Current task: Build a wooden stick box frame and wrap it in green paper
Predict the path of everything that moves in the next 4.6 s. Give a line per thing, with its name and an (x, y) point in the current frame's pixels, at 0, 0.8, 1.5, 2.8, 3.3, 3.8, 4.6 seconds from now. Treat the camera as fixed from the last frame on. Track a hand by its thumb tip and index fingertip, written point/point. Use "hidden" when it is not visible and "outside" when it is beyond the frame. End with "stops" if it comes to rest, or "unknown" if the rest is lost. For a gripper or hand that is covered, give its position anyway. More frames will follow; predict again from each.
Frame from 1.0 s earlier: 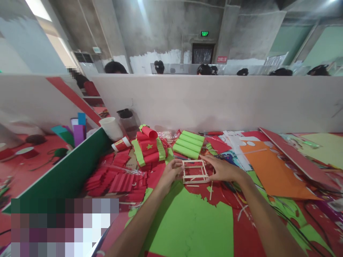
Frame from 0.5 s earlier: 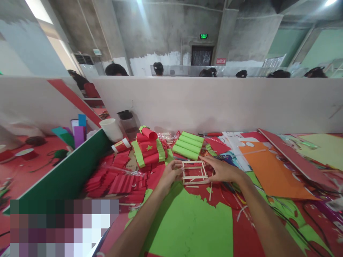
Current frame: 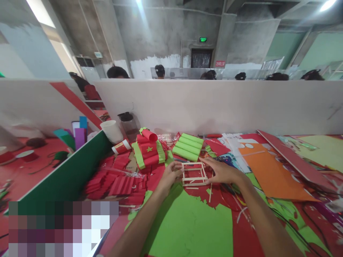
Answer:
left hand: (185, 169)/(182, 166) (185, 169)/(182, 166) (185, 170)/(182, 166) (185, 171)/(182, 166) (185, 171)/(182, 166) (180, 175)/(180, 166) (180, 176)/(180, 167)

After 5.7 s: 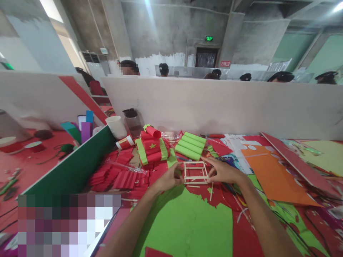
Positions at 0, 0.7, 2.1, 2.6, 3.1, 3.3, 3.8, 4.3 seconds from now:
left hand: (186, 182)/(186, 165) (182, 184)/(183, 161) (186, 180)/(184, 183) (187, 181)/(185, 183) (187, 181)/(187, 182) (187, 181)/(186, 181) (187, 179)/(187, 181) (190, 178)/(189, 177)
right hand: (210, 183)/(201, 158) (209, 183)/(201, 157) (210, 183)/(202, 156) (210, 184)/(201, 157) (211, 184)/(202, 157) (211, 184)/(203, 158) (216, 180)/(208, 155) (199, 181)/(186, 159)

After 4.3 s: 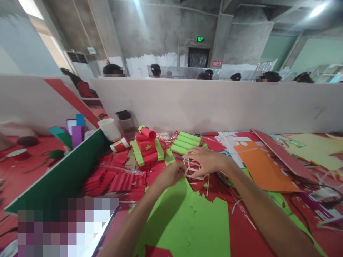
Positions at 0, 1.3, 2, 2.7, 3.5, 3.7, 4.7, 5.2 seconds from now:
left hand: (186, 175)/(186, 175) (187, 174)/(186, 175) (189, 172)/(188, 173) (188, 168)/(188, 169) (189, 170)/(191, 168) (189, 172)/(193, 166) (197, 173)/(196, 165) (197, 172)/(197, 166)
right hand: (195, 178)/(182, 157) (180, 158)/(179, 158) (187, 152)/(182, 153) (199, 160)/(197, 160) (204, 164)/(202, 162) (204, 165)/(203, 162) (200, 160)/(200, 159) (201, 160)/(197, 158)

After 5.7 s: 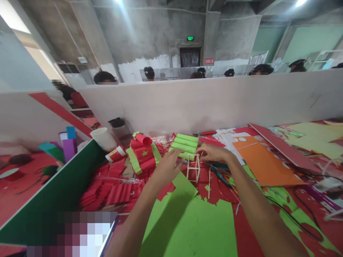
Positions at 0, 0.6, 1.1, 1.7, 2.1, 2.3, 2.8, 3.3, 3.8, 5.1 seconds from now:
blue hot glue gun: hidden hidden hidden hidden hidden (217, 155) (221, 152) (220, 137) (219, 140) (219, 134)
left hand: (185, 159)/(186, 153) (191, 154)/(188, 158) (191, 154)/(191, 157) (191, 154)/(192, 158) (190, 154)/(191, 158) (190, 154)/(191, 157) (192, 154)/(192, 157) (190, 155)/(192, 157) (192, 154)/(191, 155) (180, 148)/(177, 149)
right hand: (201, 161)/(195, 157) (202, 175)/(192, 154) (202, 175)/(195, 154) (204, 175)/(195, 157) (209, 162)/(209, 160) (222, 157)/(227, 156) (229, 162)/(234, 161) (222, 148)/(223, 147) (223, 150)/(226, 149) (220, 141)/(224, 145)

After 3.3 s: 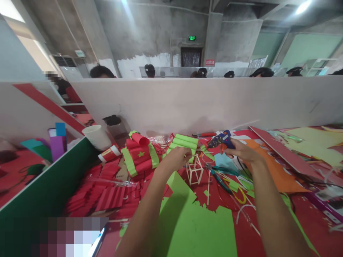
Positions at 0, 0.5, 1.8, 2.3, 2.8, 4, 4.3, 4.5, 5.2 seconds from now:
blue hot glue gun: (221, 139) (220, 142) (221, 136) (218, 141) (215, 142) (223, 151) (220, 151) stops
left hand: (189, 157)/(191, 159) (191, 156)/(191, 157) (179, 150)/(176, 150) (190, 156)/(191, 158) stops
right hand: (223, 151)/(225, 150) (225, 154)/(228, 152) (221, 144)/(225, 148) (218, 146)/(222, 149) (214, 147)/(217, 149) (224, 154)/(228, 159) (219, 155)/(222, 155) (219, 156)/(220, 155) (221, 158)/(224, 158)

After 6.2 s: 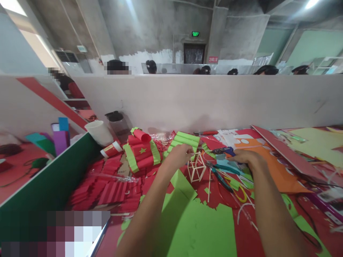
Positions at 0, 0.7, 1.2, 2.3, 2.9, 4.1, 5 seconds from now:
left hand: (193, 155)/(193, 157) (193, 155)/(193, 157) (193, 155)/(193, 157) (188, 154)/(192, 157) (186, 167)/(192, 168) stops
right hand: (226, 160)/(234, 159) (203, 160)/(198, 158) (199, 164)/(196, 164) stops

